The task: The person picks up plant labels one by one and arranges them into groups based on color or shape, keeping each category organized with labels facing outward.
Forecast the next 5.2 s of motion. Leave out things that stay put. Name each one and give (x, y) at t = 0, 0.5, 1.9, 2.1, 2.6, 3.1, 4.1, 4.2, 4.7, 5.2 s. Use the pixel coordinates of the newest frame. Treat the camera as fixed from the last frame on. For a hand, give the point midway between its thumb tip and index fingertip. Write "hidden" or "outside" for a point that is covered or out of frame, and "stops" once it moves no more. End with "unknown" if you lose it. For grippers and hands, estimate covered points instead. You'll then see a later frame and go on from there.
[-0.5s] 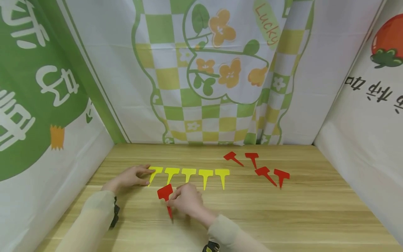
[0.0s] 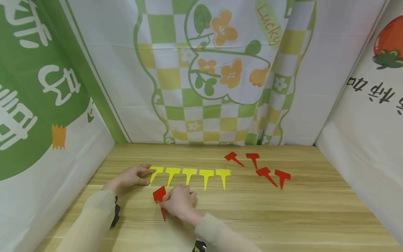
red T-shaped plant label: (161, 198) (159, 197) (148, 199) stops
right hand: (157, 203) (158, 200) (148, 197) (146, 199) (147, 200) (149, 201) (184, 189) (189, 188) (212, 181) (229, 179)

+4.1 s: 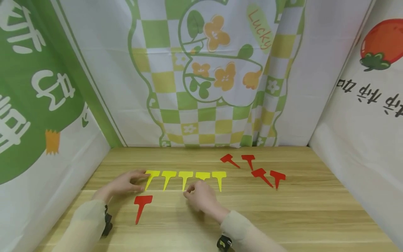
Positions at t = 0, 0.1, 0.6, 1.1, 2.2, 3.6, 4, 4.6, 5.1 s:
left hand: (143, 180) (143, 182) (142, 188) (141, 195) (138, 203) stops
right hand: (180, 192) (186, 190) (208, 183) (225, 180) (252, 176) (261, 176) (266, 176) (273, 183) (273, 179)

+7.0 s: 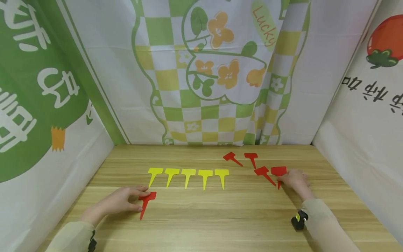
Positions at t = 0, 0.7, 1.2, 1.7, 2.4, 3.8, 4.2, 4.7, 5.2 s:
red T-shaped plant label: (279, 175) (279, 174) (274, 175) (262, 177) (242, 179) (202, 188) (189, 191) (178, 195) (173, 197)
right hand: (274, 179) (273, 176) (269, 178) (257, 181) (236, 181) (197, 191) (185, 195) (175, 199) (174, 200)

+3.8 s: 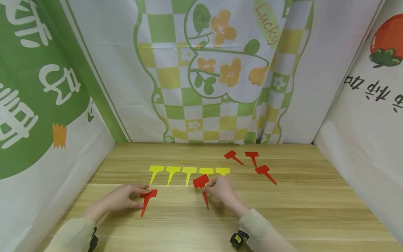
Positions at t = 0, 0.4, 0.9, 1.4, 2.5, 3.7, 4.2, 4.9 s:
red T-shaped plant label: (203, 186) (190, 189) (179, 193) (174, 195) (172, 197) (167, 198) stops
right hand: (198, 190) (186, 193) (176, 197) (175, 198) (172, 197) (168, 197) (176, 199) (201, 188)

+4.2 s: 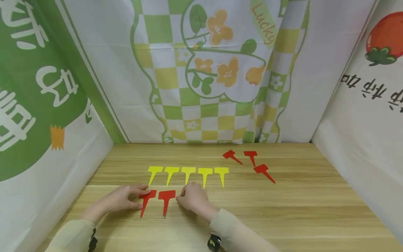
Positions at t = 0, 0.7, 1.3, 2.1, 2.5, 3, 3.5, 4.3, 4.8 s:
right hand: (175, 199) (200, 188) (223, 182) (249, 174) (255, 174) (260, 173) (261, 174) (262, 177) (265, 178)

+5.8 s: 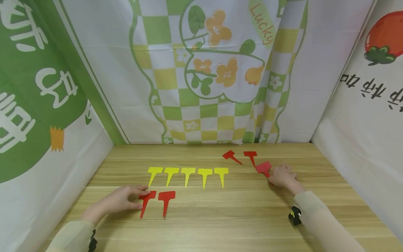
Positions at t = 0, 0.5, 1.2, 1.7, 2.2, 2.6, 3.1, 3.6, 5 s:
red T-shaped plant label: (266, 171) (266, 171) (264, 172) (264, 173) (259, 175) (251, 177) (242, 180) (232, 182) (207, 188)
right hand: (265, 178) (264, 178) (263, 180) (262, 182) (257, 184) (248, 186) (239, 189) (230, 191) (206, 197)

